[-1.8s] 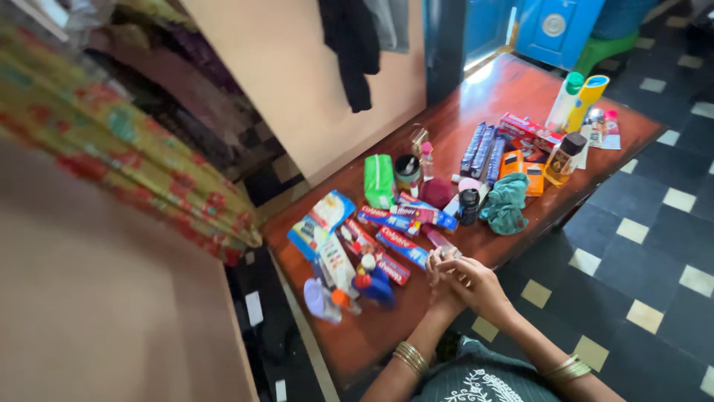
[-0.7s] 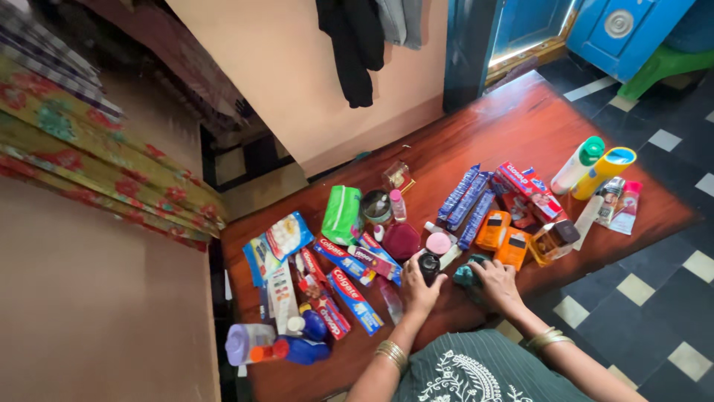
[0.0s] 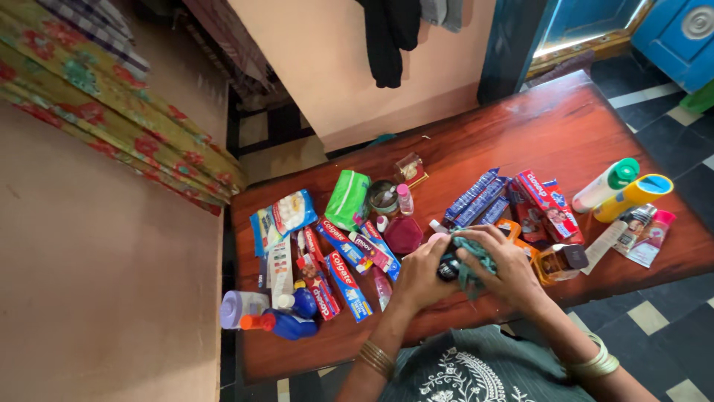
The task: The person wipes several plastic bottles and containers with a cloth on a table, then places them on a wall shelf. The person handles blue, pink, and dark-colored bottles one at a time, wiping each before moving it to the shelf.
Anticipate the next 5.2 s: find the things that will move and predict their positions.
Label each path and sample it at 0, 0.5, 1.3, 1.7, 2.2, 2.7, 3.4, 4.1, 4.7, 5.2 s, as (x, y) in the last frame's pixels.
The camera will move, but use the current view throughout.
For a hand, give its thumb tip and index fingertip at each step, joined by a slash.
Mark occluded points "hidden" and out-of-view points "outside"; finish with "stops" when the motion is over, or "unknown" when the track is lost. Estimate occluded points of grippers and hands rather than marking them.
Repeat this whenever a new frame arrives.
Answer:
teal cloth: (473, 261) (445, 256) (394, 255) (401, 232) (402, 223) (391, 231) (366, 256) (422, 233) (368, 271) (432, 265)
black spray can: (450, 268) (428, 271) (400, 269) (392, 277) (387, 249) (384, 233) (361, 234) (381, 270) (358, 232) (375, 255)
left hand: (464, 280)/(451, 236) (451, 284)/(441, 236) (421, 280)/(406, 235) (414, 282)/(411, 242) (381, 230)/(388, 208) (353, 216)/(385, 196) (372, 224)/(385, 207) (363, 249)/(390, 224) (365, 206)/(373, 203) (360, 233)/(362, 216)
right hand: (462, 251)/(462, 231) (431, 230)/(442, 233) (380, 234)/(389, 223) (411, 205)/(410, 214) (425, 213)/(426, 189) (377, 228)/(398, 191) (358, 264)/(386, 210) (422, 233)/(406, 236) (362, 276)/(393, 225) (434, 253)/(431, 236)

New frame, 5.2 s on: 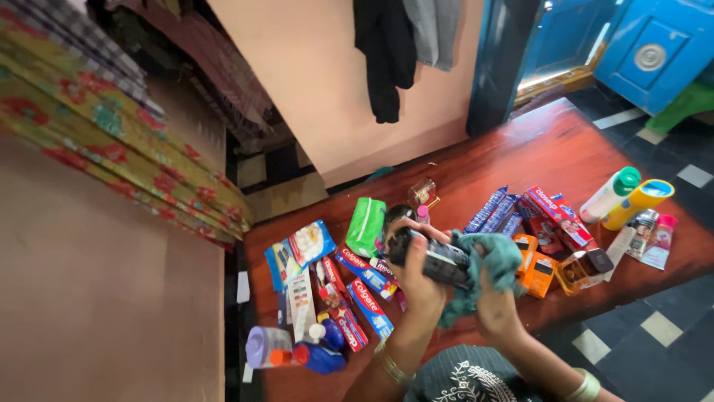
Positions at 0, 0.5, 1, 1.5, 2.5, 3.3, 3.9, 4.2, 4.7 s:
teal cloth: (485, 268) (462, 257) (471, 261) (473, 305) (447, 306) hidden hidden hidden hidden
black spray can: (433, 260) (538, 323) (482, 319) (449, 294) (393, 352) outside outside outside outside
left hand: (421, 237)/(417, 224) (551, 331)/(542, 299) (484, 284)/(462, 280) (393, 263)/(394, 264) (398, 317)/(377, 311) outside outside outside outside
right hand: (483, 258)/(475, 243) (491, 277)/(474, 264) (467, 284)/(457, 277) (476, 305)/(481, 287) (459, 326)/(444, 293) outside outside outside outside

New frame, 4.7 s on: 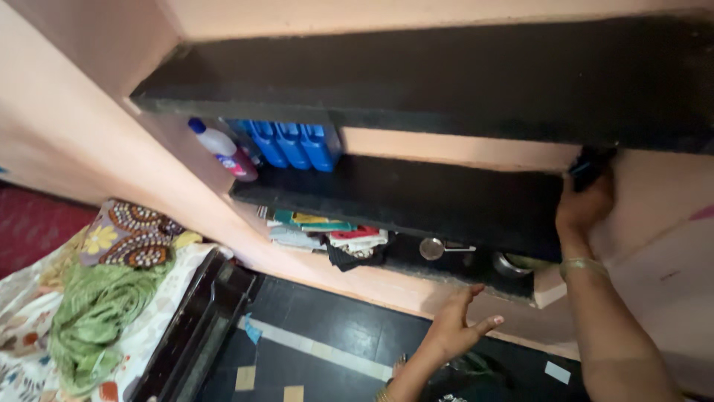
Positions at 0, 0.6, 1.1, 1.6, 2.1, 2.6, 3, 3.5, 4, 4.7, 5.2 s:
black spray can: (588, 168) (581, 181) hidden hidden hidden (575, 166) stops
left hand: (500, 320)/(479, 285) (470, 268)/(461, 238) (468, 260)/(464, 234) (470, 271)/(473, 246) (500, 345)/(518, 333) outside outside outside outside outside outside
right hand: (564, 176)/(597, 162) (563, 177)/(596, 171) (554, 180)/(563, 186) (557, 193)/(566, 197) (513, 248)/(537, 234) outside outside outside outside unknown

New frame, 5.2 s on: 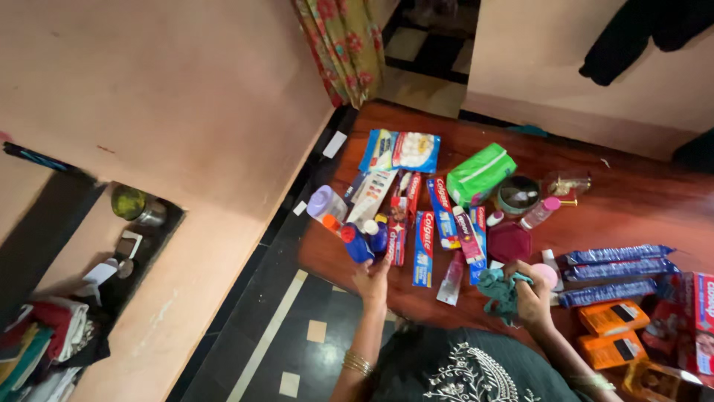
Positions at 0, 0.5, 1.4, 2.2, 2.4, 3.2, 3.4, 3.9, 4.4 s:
teal cloth: (500, 293) (470, 277) (442, 240) (552, 262) (579, 267) (598, 283) (541, 291) (585, 284) (615, 276)
blue Harpic bottle with red cap: (357, 247) (351, 244) (395, 260) (470, 309) (508, 309) (513, 315) (584, 306) (524, 326) (538, 317)
left hand: (388, 258)/(373, 260) (368, 247)/(348, 242) (394, 255)/(405, 244) (489, 320)/(500, 283) (520, 332)/(516, 287) (546, 324)/(544, 284) (544, 331)/(552, 290) (558, 322)/(551, 293) (540, 276)/(552, 280)
right hand: (518, 284)/(508, 281) (486, 272)/(478, 262) (429, 256)/(444, 236) (524, 263)/(546, 253) (557, 271)/(592, 274) (538, 312)/(596, 291) (528, 329)/(549, 304) (574, 328)/(569, 298) (582, 327)/(595, 292)

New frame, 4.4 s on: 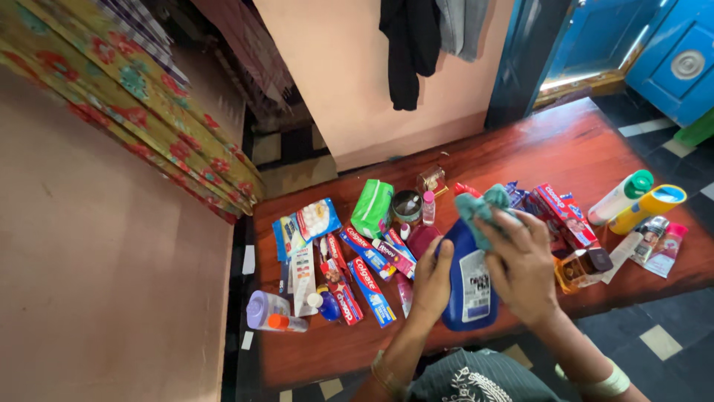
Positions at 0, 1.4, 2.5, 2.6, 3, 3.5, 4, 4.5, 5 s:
teal cloth: (485, 212) (503, 270) (522, 236) (523, 219) (523, 221) (518, 253) (550, 306) (557, 232) (601, 249)
blue Harpic bottle with red cap: (469, 274) (461, 241) (493, 252) (492, 253) (513, 288) (486, 277) (509, 275) (524, 283) (549, 282)
left hand: (447, 243)/(459, 242) (439, 215)/(464, 221) (502, 246)/(502, 228) (511, 252)/(507, 243) (495, 249)/(513, 232) (463, 232)/(498, 217) (487, 229)/(520, 221) (505, 236)/(521, 229) (537, 242)/(553, 227)
right hand: (491, 257)/(478, 228) (493, 291)/(504, 266) (503, 250)/(519, 218) (502, 242)/(520, 211) (505, 210)/(509, 218) (499, 281)/(509, 250) (542, 328)/(548, 319) (535, 268)/(553, 232) (578, 284)/(590, 246)

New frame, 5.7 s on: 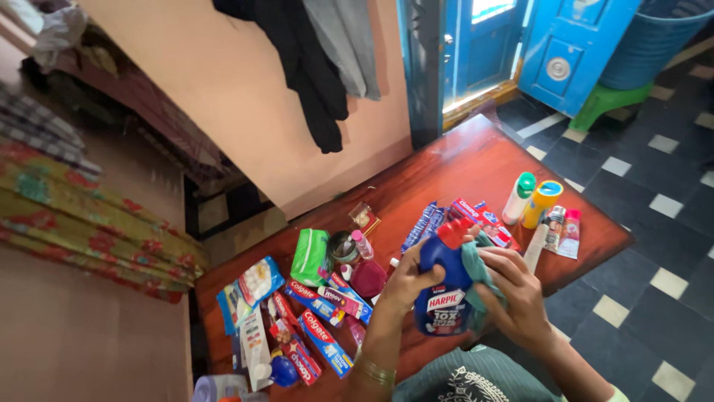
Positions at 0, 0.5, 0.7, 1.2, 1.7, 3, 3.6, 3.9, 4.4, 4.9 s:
teal cloth: (477, 274) (485, 281) (491, 255) (500, 267) (504, 279) (483, 260) (478, 257) (478, 264) (465, 292) (457, 277)
blue Harpic bottle with red cap: (443, 286) (445, 265) (457, 263) (467, 249) (479, 242) (447, 261) (446, 268) (435, 251) (444, 250) (417, 240)
left hand: (440, 273)/(452, 242) (419, 245)/(442, 220) (465, 265)/(468, 232) (454, 249)/(464, 216) (471, 240)/(477, 214) (418, 232)/(442, 216) (447, 252)/(446, 236) (425, 228)/(412, 213) (475, 274)/(453, 216) (435, 240)/(422, 214)
right hand: (481, 284)/(475, 263) (498, 278)/(480, 265) (501, 278)/(489, 250) (507, 269)/(501, 255) (479, 300)/(487, 286) (470, 270)/(474, 242) (474, 247)/(469, 232) (475, 260)/(454, 251) (474, 266)/(456, 263) (459, 271)/(444, 265)

